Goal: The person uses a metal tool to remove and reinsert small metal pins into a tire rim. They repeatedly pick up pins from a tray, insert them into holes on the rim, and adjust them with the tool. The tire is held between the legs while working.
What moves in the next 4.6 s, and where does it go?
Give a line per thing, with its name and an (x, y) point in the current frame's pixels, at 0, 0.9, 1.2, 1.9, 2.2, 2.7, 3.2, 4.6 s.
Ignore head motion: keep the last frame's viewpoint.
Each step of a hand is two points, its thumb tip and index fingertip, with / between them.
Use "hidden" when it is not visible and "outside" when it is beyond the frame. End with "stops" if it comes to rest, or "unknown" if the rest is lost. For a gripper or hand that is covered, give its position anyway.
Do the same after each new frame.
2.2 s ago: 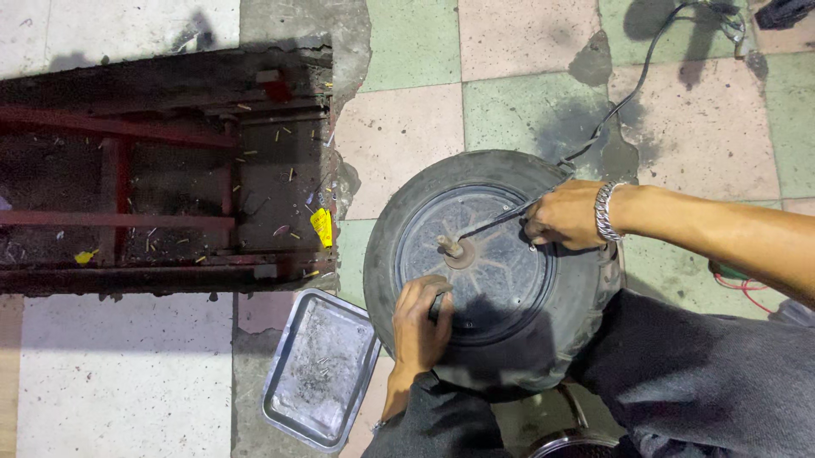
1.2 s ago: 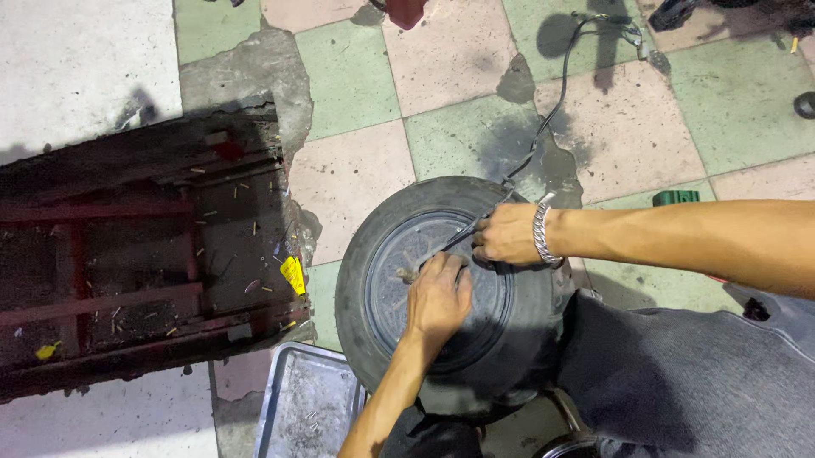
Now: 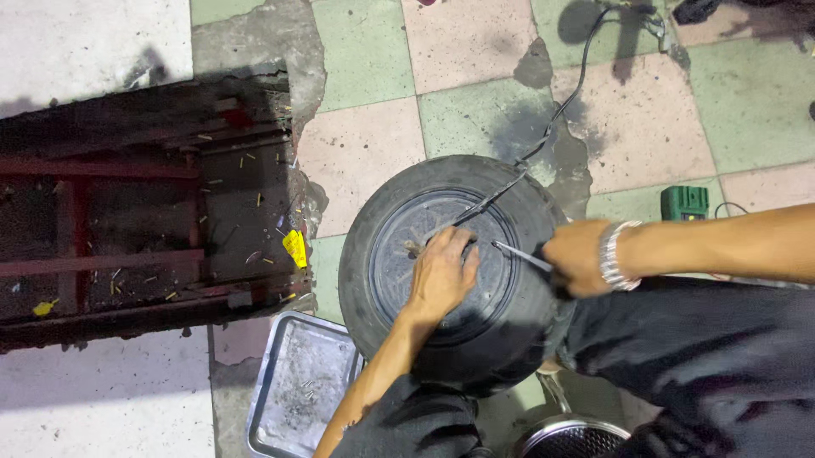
L-shaped metal hex key: (527, 258) (512, 278) (523, 284) (516, 203) (511, 205) (534, 223) (532, 211) (451, 304)
left hand: (474, 251)/(473, 236) (484, 246)/(499, 235) (482, 251)/(496, 241) (494, 241)/(484, 233) (497, 244)/(487, 242) (500, 246)/(495, 239) (501, 238)/(495, 233) (316, 383)/(292, 373)
right hand: (572, 283)/(578, 271) (532, 318)/(544, 319) (543, 318)/(552, 327) (539, 164)/(554, 179) (522, 161)/(529, 162) (557, 214)/(582, 203) (555, 181)/(564, 181) (455, 315)/(451, 309)

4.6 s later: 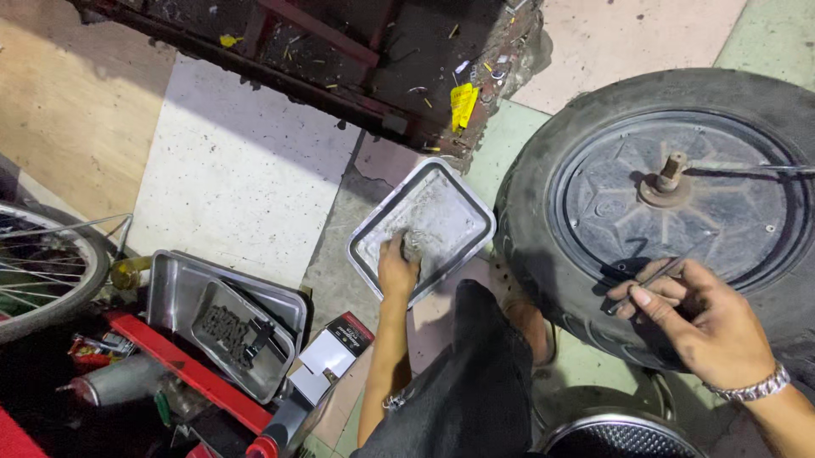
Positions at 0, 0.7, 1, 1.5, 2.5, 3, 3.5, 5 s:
L-shaped metal hex key: (644, 282) (719, 279) (749, 279) outside outside outside (729, 252) (710, 258)
small metal pins (screws): (415, 242) (409, 251) (408, 255) (389, 261) (659, 267) (653, 283) hidden hidden
left hand: (416, 254)/(401, 232) (406, 238)/(404, 233) (393, 241)/(403, 243) (400, 246)/(385, 255) (690, 294)/(689, 278) (695, 309)/(699, 293) (688, 292)/(696, 272) (726, 266)/(701, 256)
right hand: (642, 296)/(639, 287) (688, 305)/(690, 294) (705, 306)/(712, 301) (768, 322)/(772, 317) outside (807, 312)/(814, 299) (729, 273)/(744, 267) (702, 274)/(690, 262)

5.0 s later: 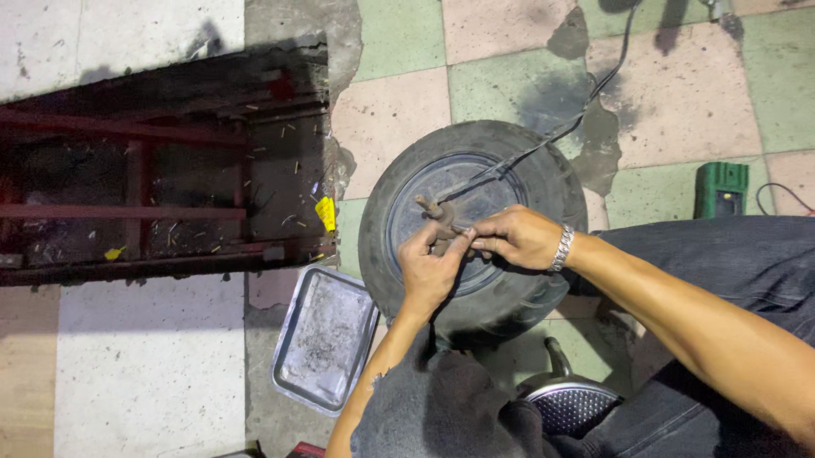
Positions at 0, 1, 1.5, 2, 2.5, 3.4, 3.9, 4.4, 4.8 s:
L-shaped metal hex key: (469, 233) (466, 238) (463, 231) (448, 232) (449, 212) (444, 204) (456, 208) (457, 206) (444, 203)
left hand: (469, 234)/(459, 235) (469, 238)/(462, 236) (461, 227)/(450, 227) (448, 239)/(429, 236) (444, 212)/(432, 203) (438, 185)/(446, 193) (454, 219)/(445, 207) (463, 191)/(455, 201) (424, 197)/(438, 199)
right hand: (476, 244)/(469, 241) (472, 255)/(465, 241) (465, 257)/(479, 238) (460, 250)/(451, 232) (455, 231)/(456, 225) (454, 216)/(452, 207) (454, 208)/(462, 205) (456, 212)/(455, 206) (448, 216)/(455, 211)

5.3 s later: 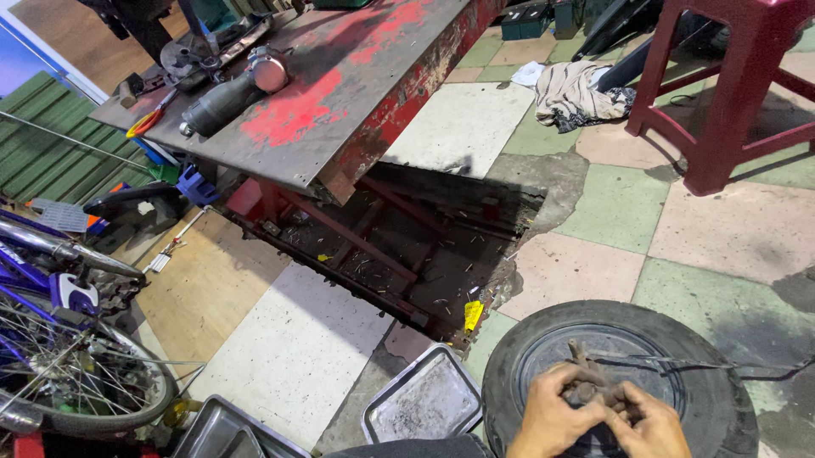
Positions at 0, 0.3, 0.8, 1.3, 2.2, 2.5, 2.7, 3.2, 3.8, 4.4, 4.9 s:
L-shaped metal hex key: (609, 399) (599, 393) (605, 402) (590, 388) (604, 389) (609, 394) (613, 411) (639, 450) (623, 448) (617, 449) (624, 445)
left hand: (601, 398)/(598, 383) (582, 372)/(589, 388) (622, 399)/(603, 392) (576, 370)/(586, 384) (608, 395)/(596, 388) (618, 402)/(605, 380) (609, 414)/(593, 391) outside/(618, 451) outside outside outside
right hand: (602, 405)/(605, 391) (602, 408)/(602, 398) (607, 404)/(611, 383) (594, 400)/(604, 402) (599, 409)/(606, 407) (611, 418)/(618, 408) (626, 432)/(632, 417) (655, 454)/(657, 446) (636, 439)/(639, 433) (625, 445)/(629, 438) outside/(624, 428)

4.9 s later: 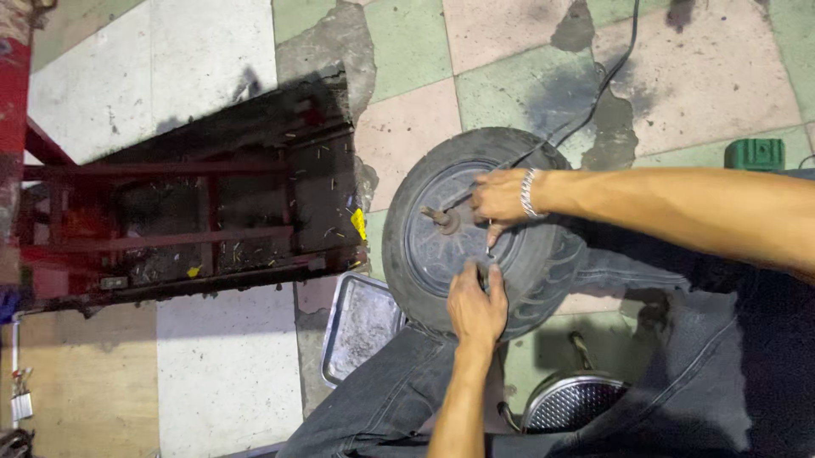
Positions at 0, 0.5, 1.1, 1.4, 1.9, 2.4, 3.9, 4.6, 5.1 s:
L-shaped metal hex key: (489, 234) (511, 241) (521, 204) (516, 205) (487, 212) (449, 241) (429, 246) stops
small metal pins (screws): hidden hidden (444, 277) (429, 283) hidden hidden hidden hidden hidden
left hand: (494, 267)/(479, 264) (494, 275)/(474, 264) (436, 272)/(438, 269) (441, 269)/(436, 271) (453, 272)/(448, 267) (454, 277)/(451, 271) (440, 253)/(436, 256) stops
right hand: (490, 248)/(485, 221) (498, 250)/(527, 231) (485, 245)/(491, 233) (470, 238)/(475, 228) (468, 226)/(472, 221) (454, 214)/(451, 209) (425, 246)/(426, 236) (426, 249)/(423, 239) (432, 247)/(427, 238)

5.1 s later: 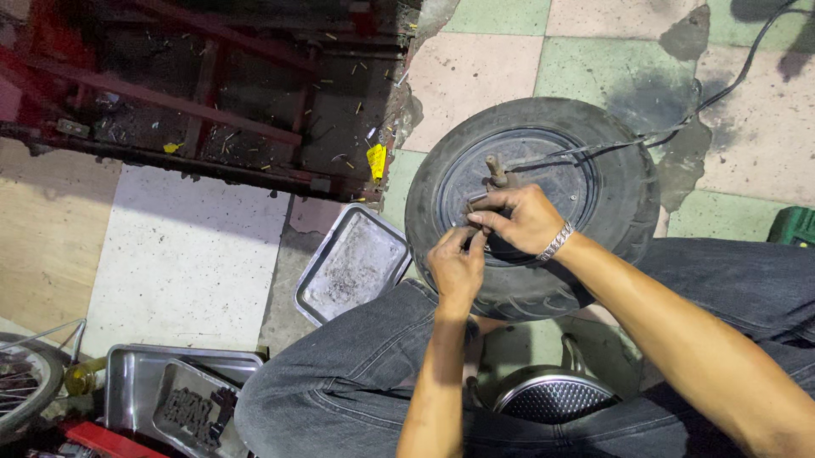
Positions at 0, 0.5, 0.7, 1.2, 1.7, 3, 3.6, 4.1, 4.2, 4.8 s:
left hand: (482, 229)/(475, 228) (466, 193)/(453, 185) (479, 201)/(461, 195) (486, 212)/(468, 212) (465, 204)/(461, 200) (489, 190)/(471, 192) (465, 173)/(471, 189) (474, 197)/(461, 201) (471, 203)/(455, 192) (480, 195)/(485, 205)

